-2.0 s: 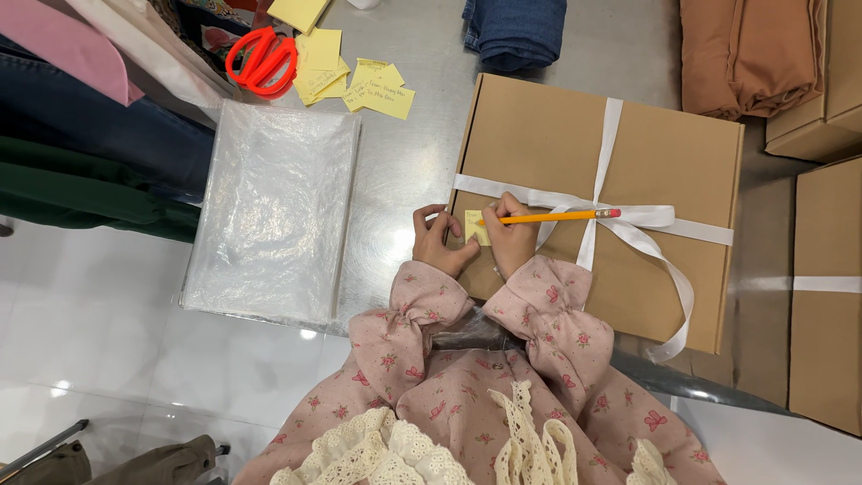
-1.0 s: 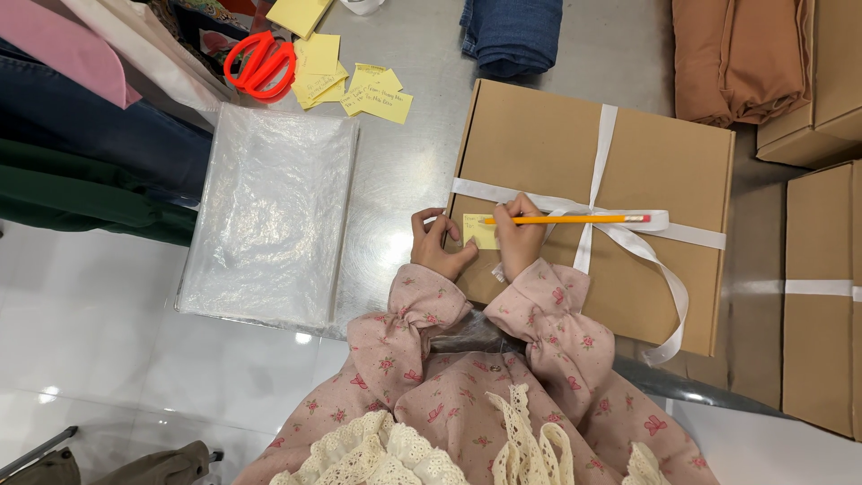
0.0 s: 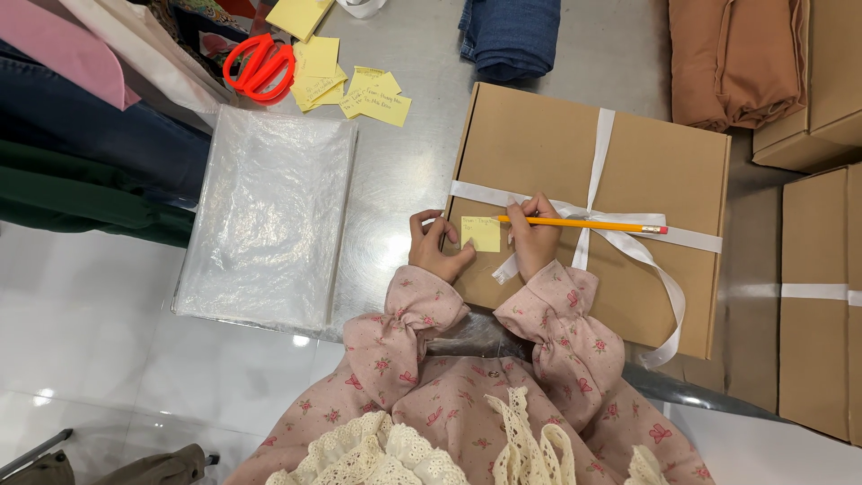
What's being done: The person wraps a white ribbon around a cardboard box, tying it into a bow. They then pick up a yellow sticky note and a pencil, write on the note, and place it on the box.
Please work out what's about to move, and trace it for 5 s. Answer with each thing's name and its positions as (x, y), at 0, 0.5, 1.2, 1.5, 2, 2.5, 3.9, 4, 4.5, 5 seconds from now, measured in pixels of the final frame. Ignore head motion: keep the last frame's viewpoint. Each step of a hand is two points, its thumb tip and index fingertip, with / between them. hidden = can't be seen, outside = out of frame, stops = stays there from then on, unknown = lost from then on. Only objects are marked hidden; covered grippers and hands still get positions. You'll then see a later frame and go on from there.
yellow pencil: (582, 224) (580, 226) (557, 225) (552, 229) (557, 229) (557, 229) (569, 233) (566, 236) (564, 236) (573, 232)
left hand: (472, 249)/(450, 244) (492, 251)/(452, 217) (488, 252)/(467, 206) stops
right hand: (511, 202)/(521, 218) (512, 205)/(522, 220) (492, 219)/(499, 232) (487, 219)/(496, 233) (493, 221)/(499, 234) (491, 224)/(498, 238) (506, 222)/(514, 236) stops

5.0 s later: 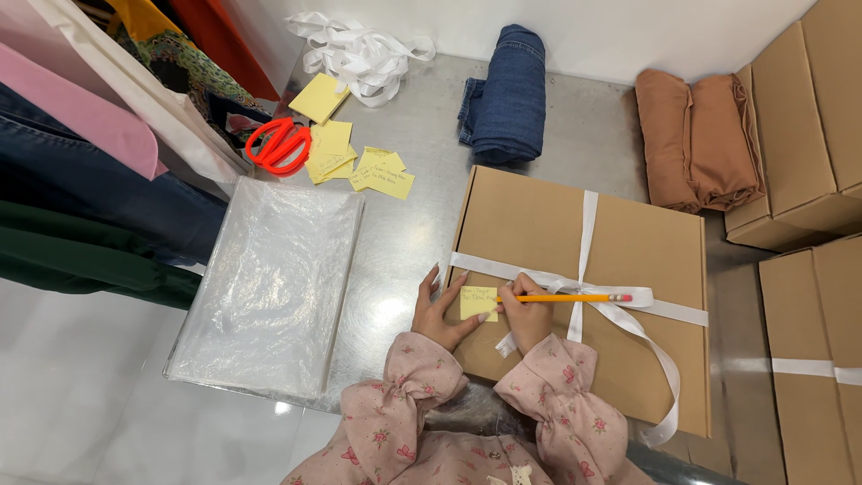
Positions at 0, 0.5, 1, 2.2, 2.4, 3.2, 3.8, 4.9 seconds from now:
yellow pencil: (564, 298) (565, 299) (581, 310) (458, 282) (398, 280) (381, 277) stops
yellow sticky note: (478, 303) (478, 303) (478, 303) (399, 287) (351, 297) (467, 291) (646, 329) (682, 287)
left hand: (486, 317)/(467, 272) (486, 317)/(467, 273) (486, 316)/(456, 282) (394, 274)/(382, 278) (345, 291)/(333, 292) (452, 281)/(451, 270) (620, 313)/(619, 301) (644, 291)/(638, 276)
right hand: (504, 288)/(511, 303) (507, 289)/(515, 304) (521, 268)/(529, 278) (467, 239)/(454, 227) (408, 233)/(404, 233) (495, 273)/(490, 260) (657, 316)/(658, 309) (684, 278)/(688, 271)

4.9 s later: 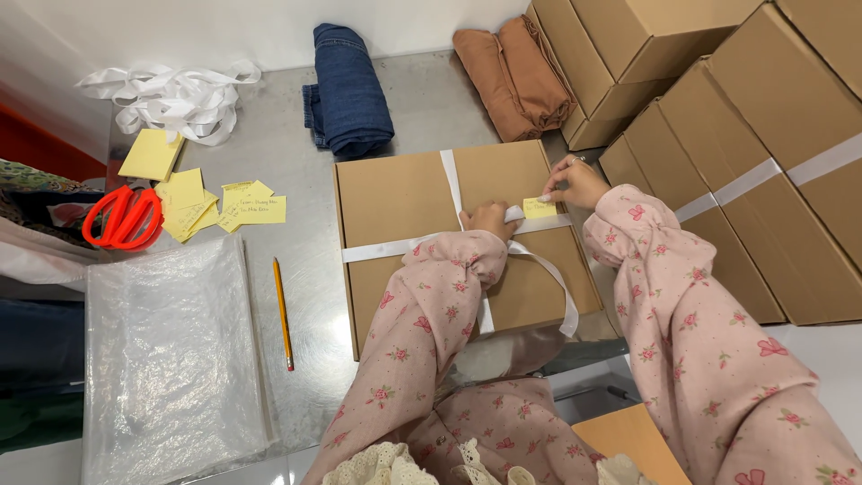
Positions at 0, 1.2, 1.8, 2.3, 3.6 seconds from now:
yellow sticky note: (539, 207) (536, 213) (538, 212) (543, 209) (552, 223)
left hand: (517, 224)/(509, 213) (522, 227)/(504, 215) (522, 225)/(503, 211) (507, 228)/(502, 201) (345, 279)/(346, 279)
right hand: (542, 200)/(543, 193) (537, 208)/(539, 201) (539, 221)/(567, 182) (529, 215)/(570, 186) (579, 242)/(564, 249)

